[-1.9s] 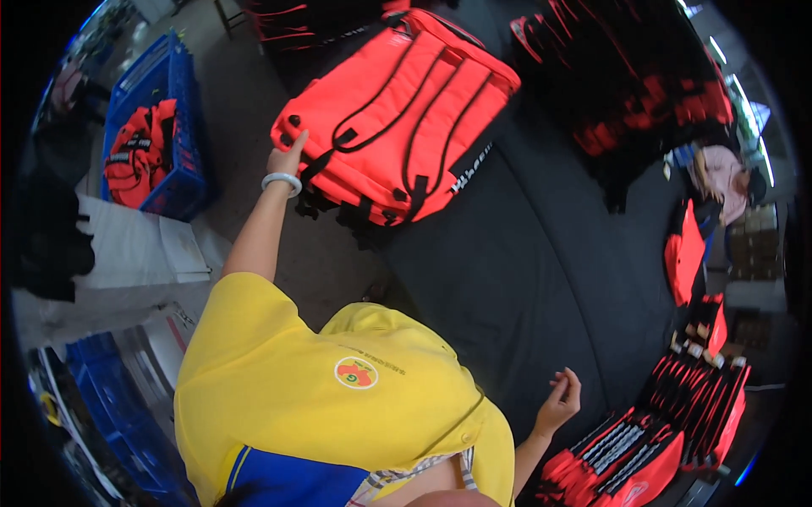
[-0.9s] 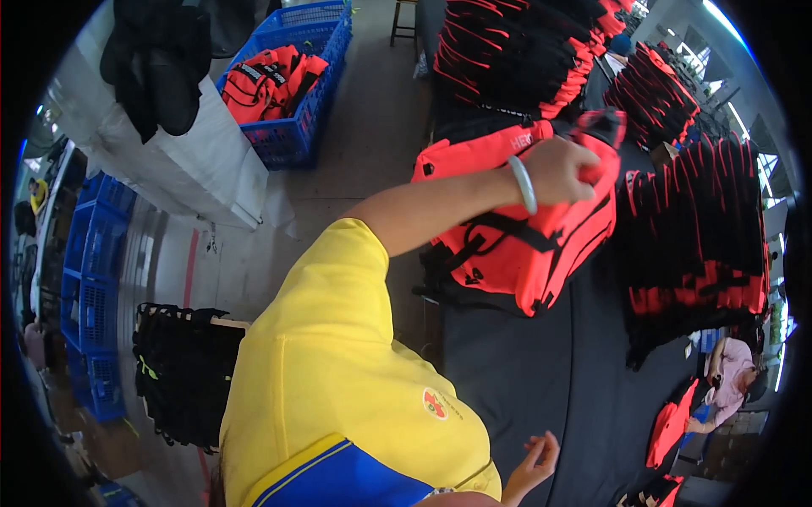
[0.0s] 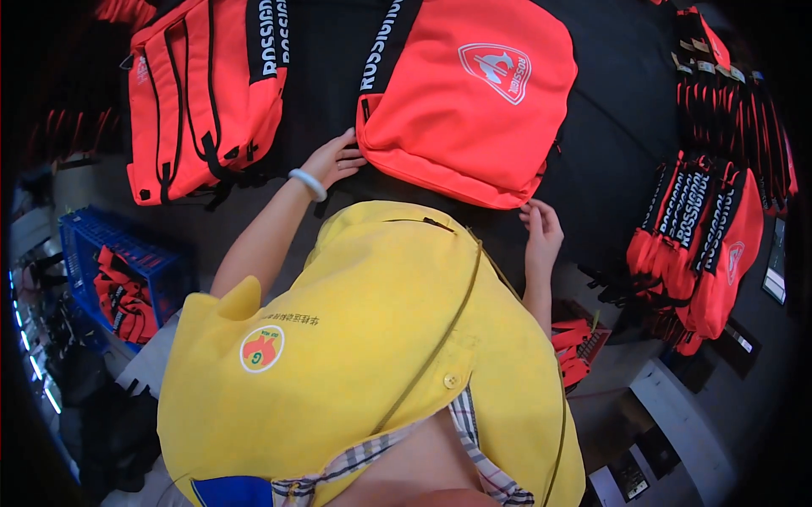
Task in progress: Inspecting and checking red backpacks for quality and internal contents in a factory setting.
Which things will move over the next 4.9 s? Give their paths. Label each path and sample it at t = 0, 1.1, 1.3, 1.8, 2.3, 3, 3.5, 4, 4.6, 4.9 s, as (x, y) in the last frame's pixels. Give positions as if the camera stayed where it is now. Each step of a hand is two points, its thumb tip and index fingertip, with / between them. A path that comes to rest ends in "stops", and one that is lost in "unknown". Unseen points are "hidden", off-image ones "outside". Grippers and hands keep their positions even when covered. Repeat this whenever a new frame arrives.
red Rossignol backpack: (467, 99) (553, 129) (542, 132) (516, 110) (514, 99) (501, 99) (522, 112) (489, 100) (498, 105) (499, 105)
left hand: (349, 129)/(358, 142) (538, 197)/(522, 216) (532, 213)/(520, 222) (503, 188)/(493, 193) (459, 188)/(452, 181) (453, 117)/(477, 129) (379, 100)/(406, 106) (301, 105)/(328, 103) (302, 113)/(341, 110) (310, 107)/(341, 102)
right hand: (534, 210)/(530, 203) (571, 198)/(582, 222) (571, 207)/(583, 227) (524, 185)/(543, 191) (571, 150)/(589, 139) (518, 206)/(483, 210) (582, 189)/(548, 160) (563, 197)/(538, 169) (549, 189)/(532, 165) (562, 184)/(551, 161)

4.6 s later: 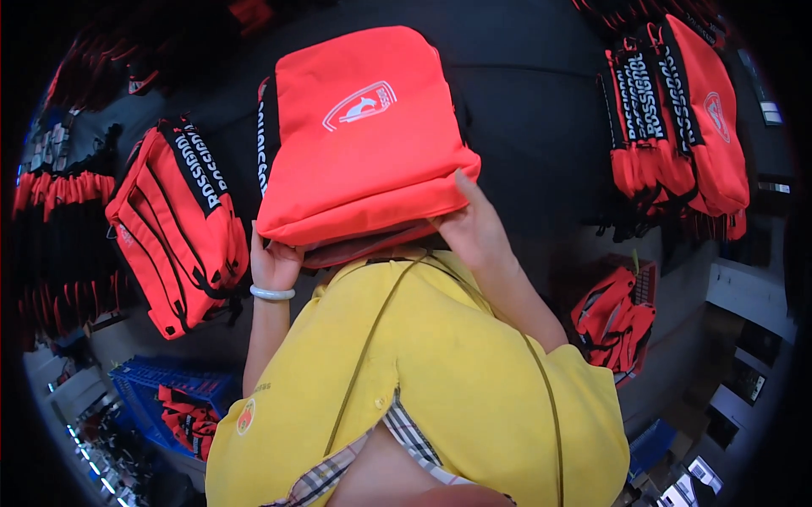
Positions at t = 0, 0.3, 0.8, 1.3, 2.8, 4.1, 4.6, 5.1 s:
red Rossignol backpack: (365, 137) (368, 135) (370, 129) (375, 152) (379, 150) (354, 49) (360, 106) (379, 126)
left hand: (252, 222)/(279, 205) (255, 215)/(277, 198) (248, 208)/(264, 197) (261, 219)/(273, 208) (260, 222)/(278, 215) (216, 79)/(225, 39) (263, 189)/(249, 113) (321, 259)/(321, 244)
right hand: (457, 175)/(440, 163) (475, 162)/(459, 148) (488, 155)/(467, 137) (488, 184)/(462, 176) (494, 196)/(469, 178) (515, 4)/outside (493, 65)/(481, 49) (536, 105)/(528, 92)

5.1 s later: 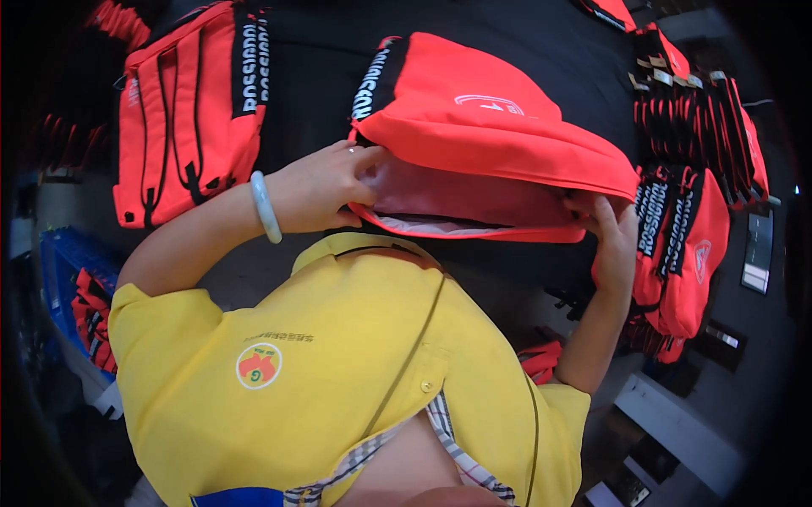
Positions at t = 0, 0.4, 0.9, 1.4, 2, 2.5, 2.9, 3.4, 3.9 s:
red Rossignol backpack: (482, 137) (478, 157) (537, 123) (549, 72) (504, 40) (521, 35) (530, 51) (527, 65) (520, 69)
left hand: (353, 219)/(362, 206) (369, 231)/(373, 220) (525, 135)/(517, 123) (525, 12)/(521, 22) outside outside outside outside outside
right hand: (600, 194)/(594, 179) (566, 219)/(568, 211) (564, 178)/(577, 162) (660, 143)/(654, 152) (645, 133)/(640, 139) (654, 125)/(650, 126) (655, 140)/(651, 140) (649, 213)/(666, 204) (650, 175)/(651, 172)

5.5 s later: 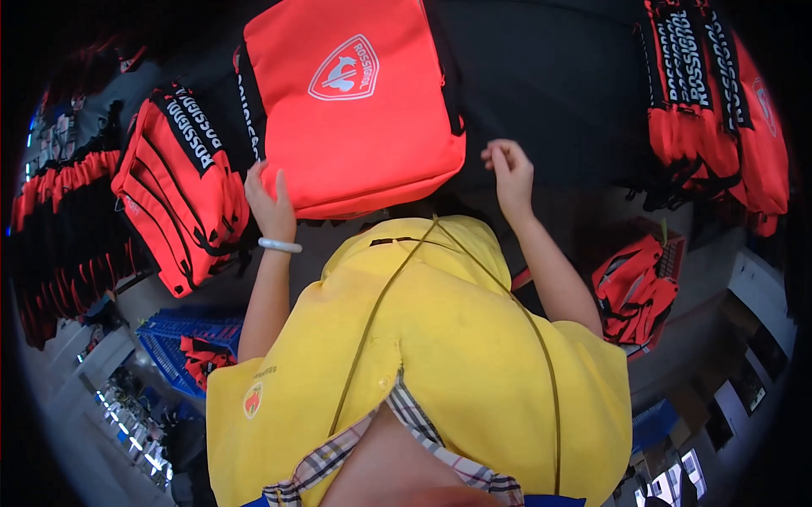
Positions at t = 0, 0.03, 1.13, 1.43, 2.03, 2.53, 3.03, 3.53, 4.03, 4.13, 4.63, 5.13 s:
red Rossignol backpack: (353, 108) (351, 111) (347, 157) (302, 155) (222, 205) (224, 208) (275, 173) (283, 164) (263, 170) (278, 165) (286, 155) (296, 152)
left hand: (279, 176)/(262, 165) (287, 171)/(268, 157) (395, 86)/(371, 79) (252, 187)/(236, 173) (207, 214)/(178, 189) (181, 231)/(152, 215) (256, 203)/(256, 191) (273, 195)/(278, 173) (276, 196)/(276, 169) (266, 194)/(272, 171) (257, 166)/(278, 171) (225, 137)/(222, 125)
right hand: (490, 154)/(483, 153) (491, 141)/(483, 140) (407, 163)/(402, 128) (386, 217)/(357, 188) (313, 224)/(286, 205) (277, 181)/(287, 211) (407, 197)/(387, 172) (413, 129)/(403, 126) (270, 161)/(281, 162) (302, 95)/(301, 100) (404, 152)/(403, 106) (394, 81)/(375, 41)

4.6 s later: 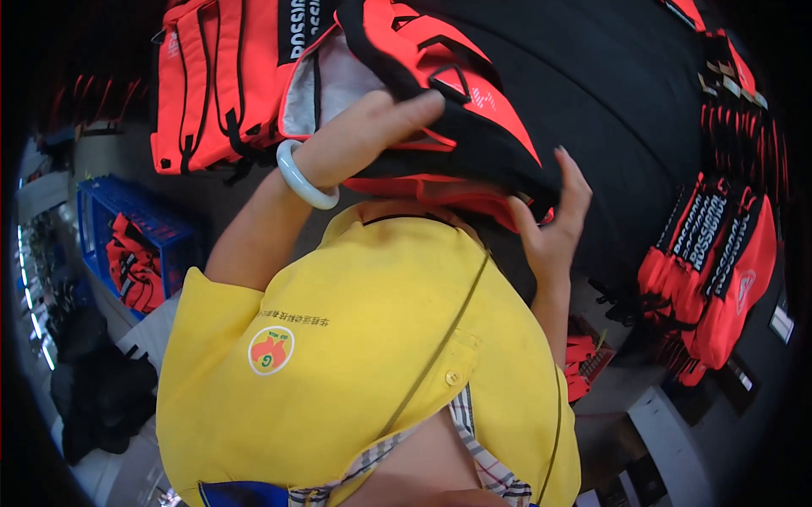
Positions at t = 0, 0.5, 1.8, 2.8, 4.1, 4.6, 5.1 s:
red Rossignol backpack: (425, 114) (468, 131) (518, 118) (569, 112) (530, 93) (516, 126) (535, 160)
left hand: (431, 110)/(424, 125) (465, 72)/(460, 56) (494, 257)/(475, 229) outside outside (442, 33)/(444, 3) (475, 93)/(512, 79)
right hand: (523, 189)/(550, 159) (600, 163)/(608, 129) (589, 130)/(574, 123) unknown

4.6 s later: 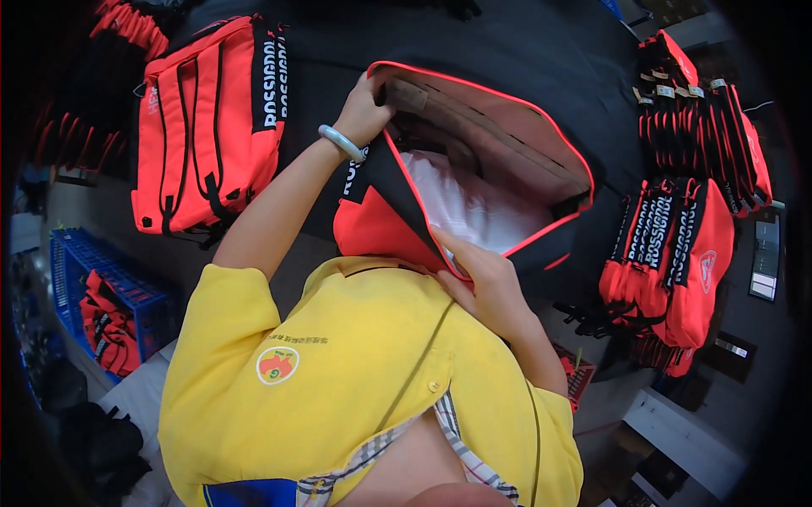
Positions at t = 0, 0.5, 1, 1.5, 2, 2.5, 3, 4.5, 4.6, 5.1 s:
red Rossignol backpack: (463, 177) (483, 203) (495, 230) (497, 236) (492, 236) (497, 242) (498, 245) (624, 110) (619, 101) (603, 146)
left hand: (396, 101)/(397, 73) (427, 154)/(457, 137) (427, 206)/(476, 163) (418, 213)/(461, 154) (408, 216)/(452, 167) (415, 220)/(453, 180) (415, 221)/(454, 183) (638, 251)/(699, 222) (564, 308)/(630, 280) (546, 160)/(532, 162)
right hand: (450, 271)/(439, 229) (442, 263)/(442, 257) (541, 176)/(549, 160) (461, 229)/(471, 222) (450, 248)/(465, 223) (441, 246)/(459, 244) (425, 247)/(441, 240) (750, 107)/(749, 107) (736, 112)/(730, 107) (694, 188)/(689, 185)

